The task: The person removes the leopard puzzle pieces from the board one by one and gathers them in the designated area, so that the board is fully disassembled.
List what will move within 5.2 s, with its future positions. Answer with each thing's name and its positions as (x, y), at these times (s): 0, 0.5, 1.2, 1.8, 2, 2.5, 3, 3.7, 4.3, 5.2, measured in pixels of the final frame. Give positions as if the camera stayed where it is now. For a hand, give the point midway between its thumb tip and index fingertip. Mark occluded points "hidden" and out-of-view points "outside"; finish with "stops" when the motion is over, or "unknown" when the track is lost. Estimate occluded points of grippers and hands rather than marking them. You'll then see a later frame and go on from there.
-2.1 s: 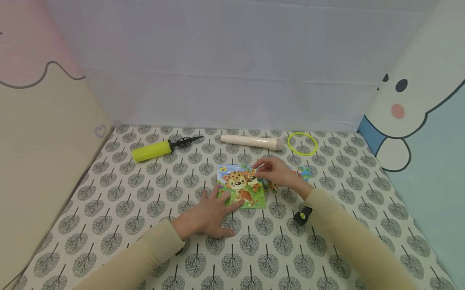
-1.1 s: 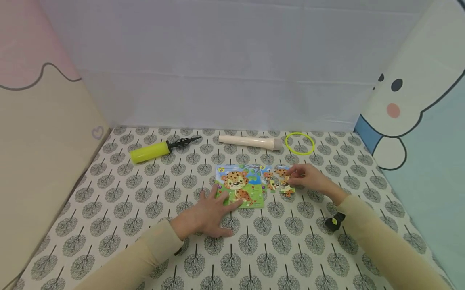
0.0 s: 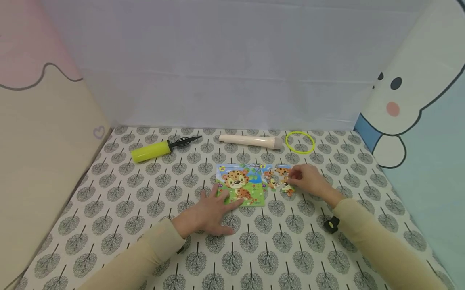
blue and green edge puzzle piece: (256, 184) (256, 184) (254, 186) (254, 186) (255, 186) (255, 185) (255, 185) (258, 184) (293, 185) (306, 186)
right hand: (287, 180) (260, 179) (243, 182) (244, 181) (245, 180) (245, 179) (246, 181) (251, 176) (286, 177) (299, 180)

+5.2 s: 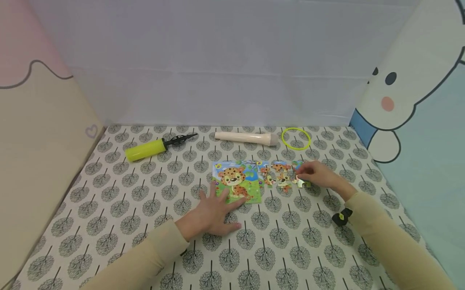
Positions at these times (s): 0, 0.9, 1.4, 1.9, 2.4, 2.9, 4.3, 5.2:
left hand: (244, 211) (244, 211) (244, 211) (242, 214) (243, 218) (243, 223) unknown
right hand: (295, 176) (298, 176) (299, 177) (295, 173) (261, 174) (235, 179) (222, 187) (223, 180)

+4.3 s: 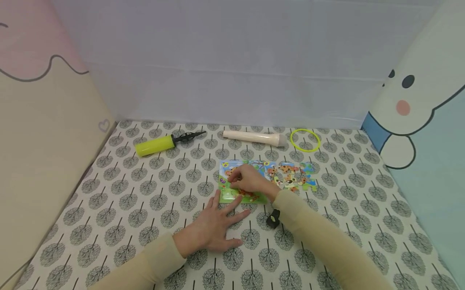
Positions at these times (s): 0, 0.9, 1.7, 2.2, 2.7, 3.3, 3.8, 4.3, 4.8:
green grass corner puzzle piece: (229, 193) (230, 188) (262, 189) (276, 199) (276, 204) stops
right hand: (228, 185) (229, 179) (264, 179) (275, 190) (274, 192) (261, 186) (239, 186) (237, 192) (238, 194)

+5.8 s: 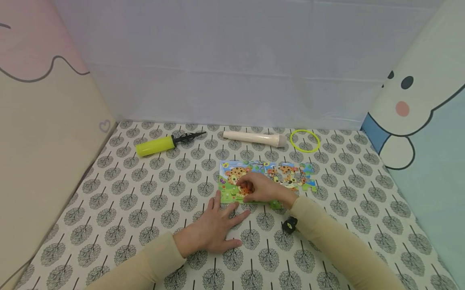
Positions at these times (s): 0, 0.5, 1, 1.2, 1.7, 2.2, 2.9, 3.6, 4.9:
puzzle piece with leopard paws: (243, 193) (244, 194) (244, 193) (244, 193) (243, 192) (244, 192) (243, 192) (254, 185) (295, 200)
right hand: (238, 193) (238, 192) (238, 191) (238, 190) (238, 189) (239, 190) (239, 190) (253, 181) (292, 196)

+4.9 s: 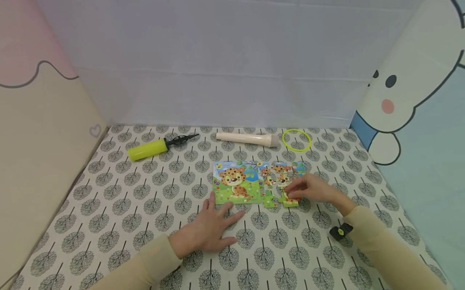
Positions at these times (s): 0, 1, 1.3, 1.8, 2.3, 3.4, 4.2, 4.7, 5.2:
green corner puzzle piece with leopard tail: (253, 195) (253, 195) (253, 195) (253, 195) (253, 195) (253, 193) (254, 192) (271, 189) (293, 193)
right hand: (286, 194) (286, 195) (287, 194) (266, 192) (247, 190) (247, 191) (251, 185) (271, 182) (293, 185)

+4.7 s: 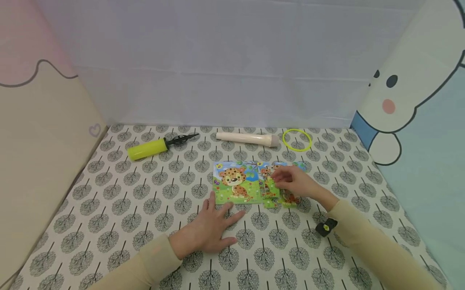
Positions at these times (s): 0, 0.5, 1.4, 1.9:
green corner puzzle piece with leopard tail: (271, 189) (293, 193) (307, 198) (306, 199)
right hand: (272, 182) (293, 185) (306, 192) (306, 193)

